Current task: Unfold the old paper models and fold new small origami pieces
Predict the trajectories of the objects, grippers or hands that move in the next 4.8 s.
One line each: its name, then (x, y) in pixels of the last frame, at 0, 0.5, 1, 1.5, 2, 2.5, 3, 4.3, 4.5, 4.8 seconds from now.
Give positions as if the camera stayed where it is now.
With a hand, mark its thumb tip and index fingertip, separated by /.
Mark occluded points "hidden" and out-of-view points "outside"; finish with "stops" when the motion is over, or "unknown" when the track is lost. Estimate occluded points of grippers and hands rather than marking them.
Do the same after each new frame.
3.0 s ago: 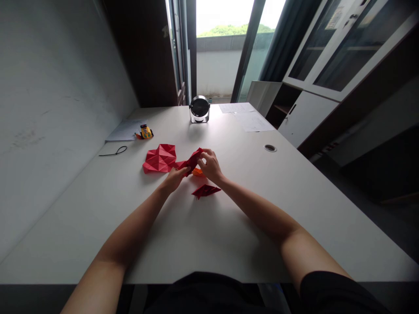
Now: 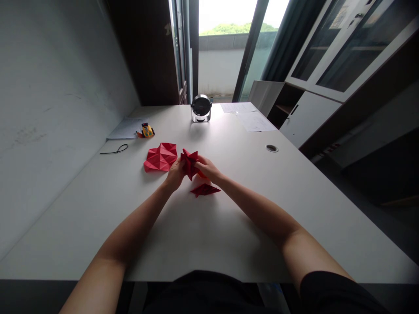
creased red paper sheet: (161, 157) (161, 157) (161, 157) (161, 157) (161, 157) (161, 157) (161, 157) (161, 157) (161, 157) (152, 159)
red origami paper model: (189, 163) (193, 172) (190, 159) (192, 166) (192, 165) (192, 163) (192, 157) (164, 154) (159, 155) (155, 157)
left hand: (186, 158)/(189, 159) (185, 158)/(187, 160) (177, 155)/(178, 156) (180, 158)/(179, 158) (176, 157)/(176, 157) (188, 165)/(187, 157) (189, 167)/(186, 159) (151, 155)/(151, 147) (147, 161)/(148, 153) (141, 161)/(142, 154)
right hand: (194, 164)/(190, 162) (196, 166)/(194, 167) (204, 157)/(203, 157) (202, 159)/(200, 155) (205, 158)/(198, 158) (197, 159)/(200, 160) (203, 156)/(204, 161) (206, 154)/(205, 158) (205, 157)/(204, 160) (206, 160)/(206, 163)

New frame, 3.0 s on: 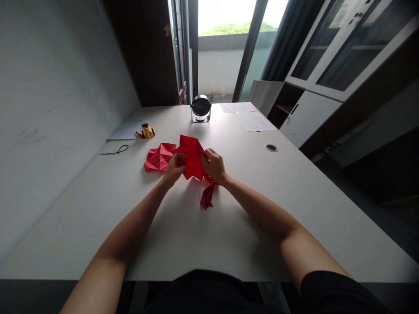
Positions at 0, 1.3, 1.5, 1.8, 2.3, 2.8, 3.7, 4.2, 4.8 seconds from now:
creased red paper sheet: (159, 157) (159, 157) (159, 157) (151, 159) (139, 163) (140, 161) (144, 161) stops
red origami paper model: (191, 157) (164, 154) (159, 155) (155, 158) (156, 155) (159, 152) (162, 155) (163, 155) (167, 160)
orange origami paper model: hidden (212, 177) (212, 177) (212, 177) (212, 177) (214, 175) (209, 168) stops
left hand: (188, 167)/(185, 159) (151, 155)/(151, 148) (147, 161)/(148, 153) (141, 161)/(142, 155) (164, 160)/(160, 150) (163, 160)/(156, 148) (171, 166)/(167, 157) (170, 165)/(171, 165) (174, 162)/(173, 172)
right hand: (203, 156)/(203, 161) (205, 154)/(205, 158) (205, 157)/(204, 160) (205, 160)/(206, 163) (211, 170)/(213, 167) (211, 172)/(209, 170) (212, 161)/(212, 162) (210, 157)/(212, 158) (210, 157)/(211, 158)

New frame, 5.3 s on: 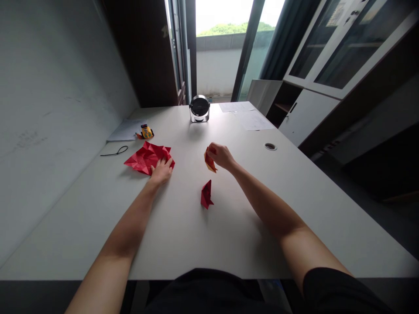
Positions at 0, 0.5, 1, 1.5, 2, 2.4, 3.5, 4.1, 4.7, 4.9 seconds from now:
orange origami paper model: (210, 160) (202, 161) (200, 161) (192, 164) (192, 159) (189, 162) (196, 159) (195, 163) (197, 159) (198, 159)
left hand: (171, 167)/(173, 159) (172, 169)/(178, 158) (180, 166)/(178, 160) unknown
right hand: (210, 152)/(210, 153) (206, 156)/(207, 157) (204, 158)/(207, 158) (197, 159)/(201, 160) (203, 151)/(207, 153) (199, 156)/(202, 156) (200, 155)/(199, 155) (198, 157)/(199, 160) (200, 156)/(201, 157) (201, 156)/(201, 156)

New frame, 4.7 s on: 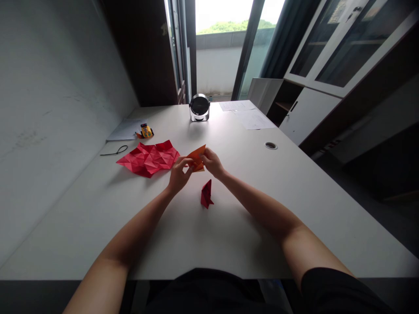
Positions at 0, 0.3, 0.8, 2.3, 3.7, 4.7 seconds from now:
orange origami paper model: (197, 159) (198, 159) (197, 160) (196, 162) (188, 167) (188, 163)
left hand: (194, 166)/(195, 162) (194, 167)/(194, 163) (195, 168)/(195, 167) (192, 164)/(187, 163) (188, 163)/(185, 168) (188, 164)/(184, 161)
right hand: (200, 155)/(201, 156) (201, 155)/(201, 155) (200, 156)/(201, 158) (200, 152)/(204, 157) (192, 165)/(190, 164) (196, 160)/(196, 162)

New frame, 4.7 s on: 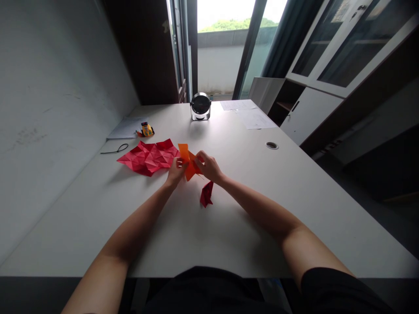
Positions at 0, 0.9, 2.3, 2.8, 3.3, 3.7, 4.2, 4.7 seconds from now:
orange origami paper model: (189, 162) (184, 158) hidden (185, 155) (156, 160) (165, 163) (162, 164) (155, 164)
dark red origami boat: (207, 194) (207, 194) (207, 194) (207, 194) (207, 194) (207, 194) (206, 194) (196, 164)
right hand: (196, 159)/(197, 161) (198, 158)/(198, 156) (201, 151)/(196, 155) (204, 153)/(205, 155) (200, 157)/(201, 159) (198, 163)/(200, 163) (208, 190)/(205, 188) (200, 163)/(203, 166)

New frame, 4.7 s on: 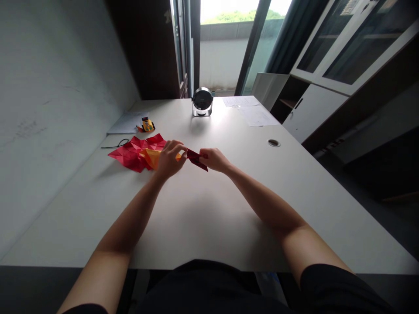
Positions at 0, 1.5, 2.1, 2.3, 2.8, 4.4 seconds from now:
dark red origami boat: (196, 160) (188, 162) (188, 150) (190, 147) (188, 147) (186, 150)
left hand: (184, 153)/(186, 153) (176, 148)/(175, 153) (187, 153)/(180, 142) (187, 154)/(184, 146) (181, 150)/(180, 148) unknown
right hand: (201, 159)/(203, 161) (198, 163)/(197, 164) (200, 157)/(199, 159) (200, 155)/(198, 156) (201, 153)/(201, 155) (199, 158)/(193, 156)

